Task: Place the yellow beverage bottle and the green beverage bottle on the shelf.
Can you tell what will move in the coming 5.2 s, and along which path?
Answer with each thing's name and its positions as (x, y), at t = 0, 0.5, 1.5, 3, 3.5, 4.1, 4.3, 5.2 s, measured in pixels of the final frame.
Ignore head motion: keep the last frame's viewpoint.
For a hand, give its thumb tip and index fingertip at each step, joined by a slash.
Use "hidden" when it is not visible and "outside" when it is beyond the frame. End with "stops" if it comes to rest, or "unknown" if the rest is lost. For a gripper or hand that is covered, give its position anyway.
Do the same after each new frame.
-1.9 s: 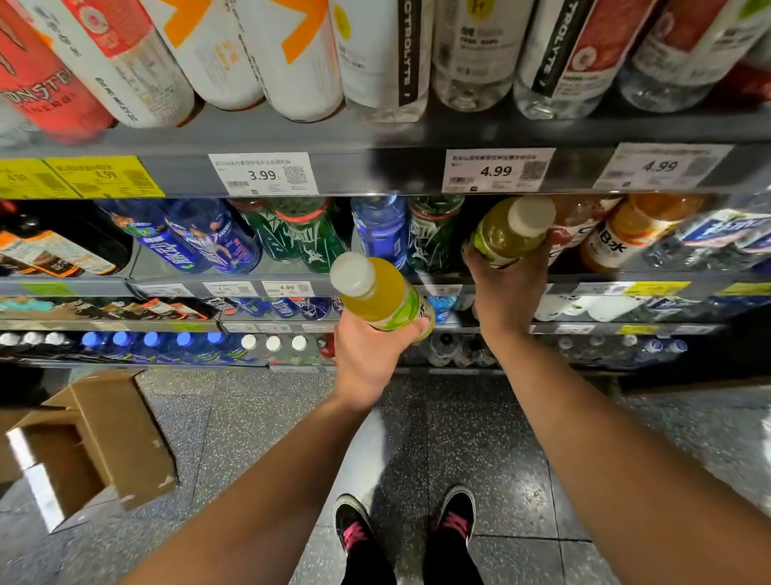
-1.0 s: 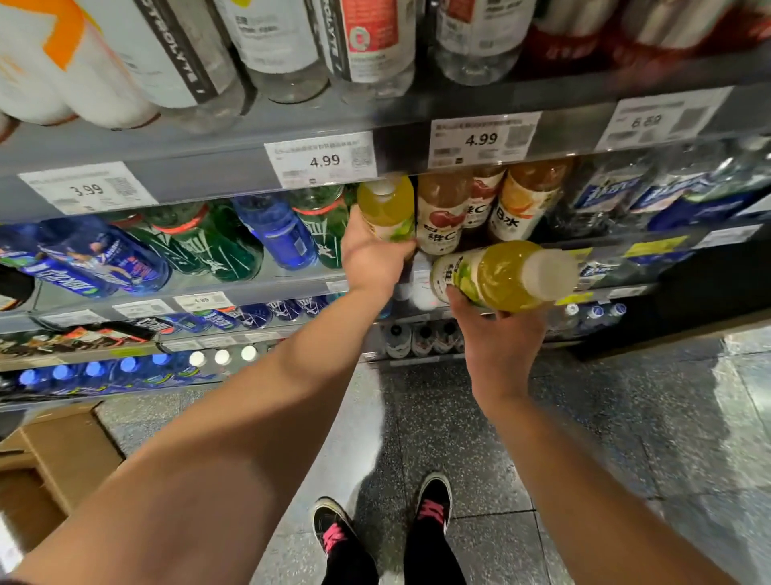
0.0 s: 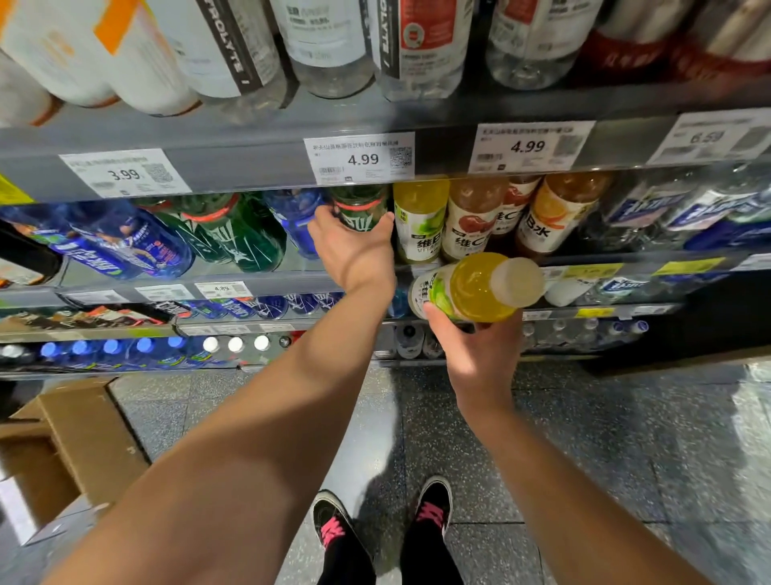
yellow drink bottle with lime label: (472, 289) (435, 264) (357, 213) (353, 222) stops
green-label sports drink bottle: (359, 210) (298, 248) (207, 301) (156, 300) (224, 257) (285, 220) (282, 220) (219, 235)
blue sports drink bottle: (295, 217) (295, 217) (295, 217) (285, 222) (363, 272) (395, 296) (382, 297) (10, 307)
left hand: (388, 210)/(344, 213) (340, 256)/(299, 245) (257, 297)/(208, 291) (206, 314)/(175, 294) (264, 277)/(229, 264) (313, 228)/(284, 216) (313, 229)/(275, 217) (58, 314)/(41, 314)
right hand: (427, 301)/(475, 275) (386, 285)/(434, 256) (328, 230)/(383, 201) (256, 247)/(314, 214) (314, 290)/(374, 265) (354, 323)/(399, 285) (347, 330)/(396, 288) (152, 337)/(168, 290)

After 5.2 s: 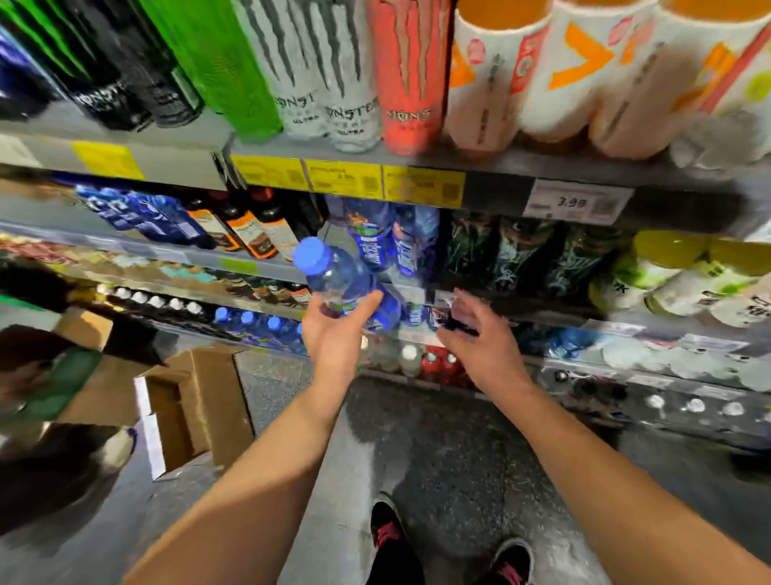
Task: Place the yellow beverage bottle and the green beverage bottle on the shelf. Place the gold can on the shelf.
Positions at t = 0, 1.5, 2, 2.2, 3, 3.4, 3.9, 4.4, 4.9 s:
blue sports drink bottle: (345, 283) (330, 236) (333, 243) stops
left hand: (374, 297)/(351, 293) (369, 269)/(332, 255) (417, 212)/(352, 168) (458, 88)/outside unknown
right hand: (438, 334)/(451, 295) (392, 271)/(413, 256) (470, 232)/(489, 204) (521, 99)/(540, 58) unknown

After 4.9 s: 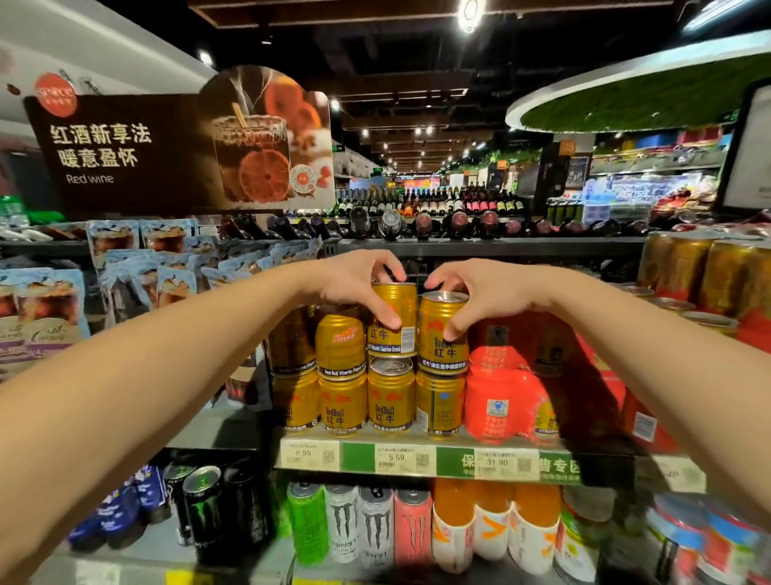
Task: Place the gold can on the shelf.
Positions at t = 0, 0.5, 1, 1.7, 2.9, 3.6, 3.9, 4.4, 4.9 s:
gold Red Bull can: (392, 320) (392, 335) stops
orange drink bottle with white V label: (453, 525) (453, 525) (453, 525) (453, 525) (453, 525) (454, 516) (453, 513) stops
left hand: (399, 325)/(403, 284) (407, 346)/(404, 298) (406, 348)/(400, 297) (373, 487)/(364, 486) (386, 552)/(369, 542) (465, 554)/(443, 534) (470, 539)/(439, 521) (475, 529)/(435, 525) (479, 528)/(439, 525)
right hand: (443, 337)/(425, 291) (450, 344)/(429, 313) (446, 344)/(420, 307) (428, 469)/(435, 452) (409, 557)/(422, 523) (508, 555)/(516, 550) (525, 571)/(552, 537) (523, 581)/(554, 535) (521, 576)/(556, 532)

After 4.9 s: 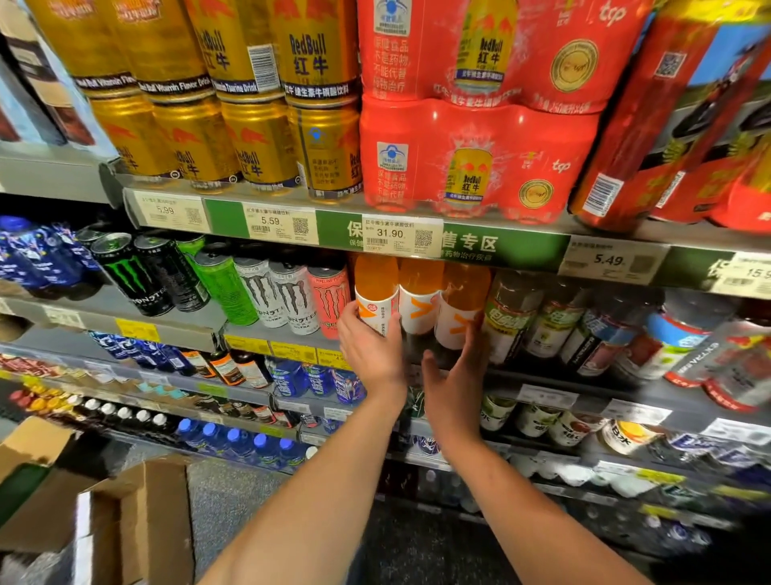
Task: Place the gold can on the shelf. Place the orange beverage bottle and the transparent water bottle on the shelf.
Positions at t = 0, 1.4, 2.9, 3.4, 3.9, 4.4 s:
left hand: (398, 311)/(360, 305) (516, 350)/(493, 318) (551, 352)/(537, 338) (624, 359)/(588, 335) (636, 354)/(603, 340) (657, 375)/(635, 361)
right hand: (426, 351)/(476, 320) (589, 359)/(647, 341) (621, 355)/(665, 342) (670, 372)/(694, 350) (650, 365)/(680, 358) (711, 398)/(740, 393)

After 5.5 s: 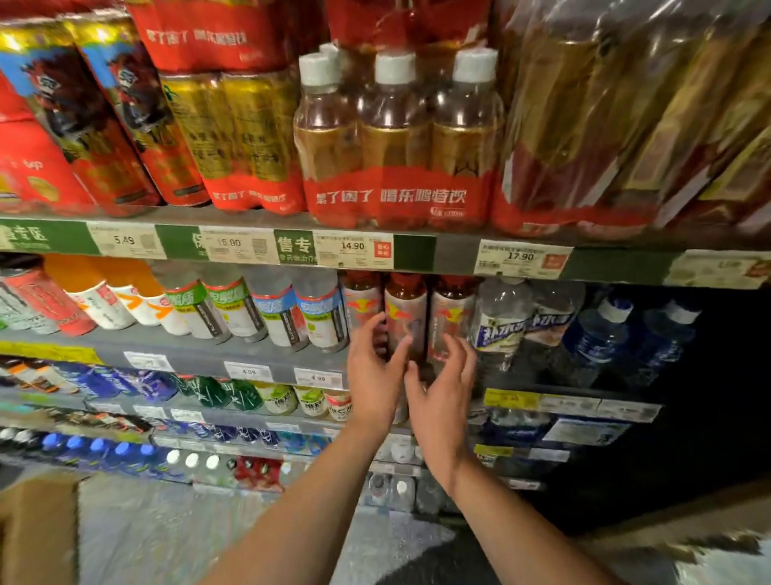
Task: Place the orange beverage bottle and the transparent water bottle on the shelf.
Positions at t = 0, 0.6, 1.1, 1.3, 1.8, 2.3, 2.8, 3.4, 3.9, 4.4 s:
left hand: (407, 336)/(386, 314) (416, 332)/(394, 318) (445, 359)/(430, 345) (479, 359)/(457, 338) (485, 337)/(473, 328) (528, 352)/(524, 359) (616, 365)/(581, 336) (603, 364)/(579, 351) (601, 369)/(581, 350) (489, 425)/(480, 419)
right hand: (412, 361)/(444, 336) (423, 370)/(458, 328) (460, 391)/(479, 372) (505, 395)/(529, 374) (520, 373)/(551, 337) (554, 383)/(561, 353) (629, 365)/(678, 343) (619, 368)/(662, 338) (620, 366)/(660, 336) (579, 452)/(602, 430)

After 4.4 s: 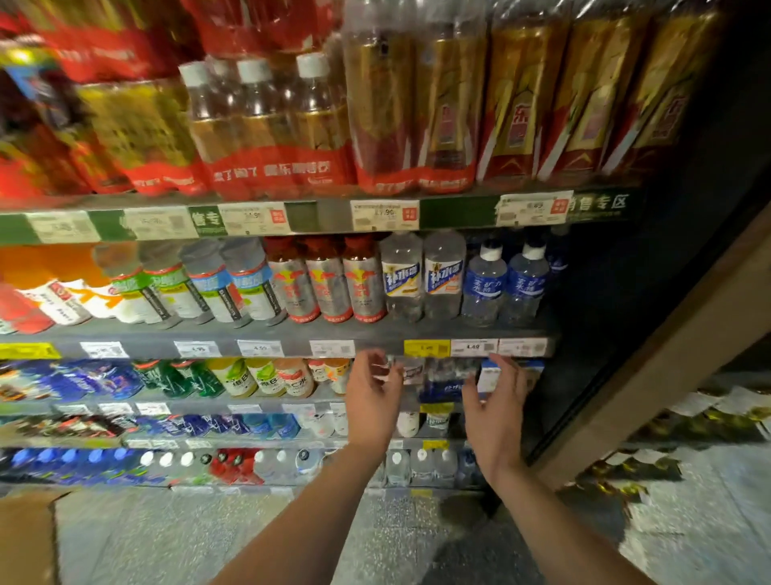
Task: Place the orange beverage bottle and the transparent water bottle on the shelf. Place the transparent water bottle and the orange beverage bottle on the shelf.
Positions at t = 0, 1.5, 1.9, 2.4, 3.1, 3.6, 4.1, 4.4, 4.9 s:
orange vitamin water bottle with orange-slice label: (337, 375) (337, 375) (337, 375) (337, 375) (347, 366) (349, 364) stops
left hand: (397, 365)/(388, 360) (395, 385)/(369, 368) (388, 391)/(368, 372) (324, 390)/(315, 374) (305, 383)/(286, 382) (308, 380)/(290, 383) (359, 382)/(344, 368) (334, 383)/(317, 374) (334, 363)/(307, 361)
right hand: (470, 379)/(487, 359) (399, 395)/(411, 382) (395, 399)/(402, 392) (338, 396)/(354, 385) (338, 395)/(354, 383) (342, 392)/(356, 381) (356, 394)/(360, 380) (354, 401)/(363, 388) (352, 409)/(361, 396)

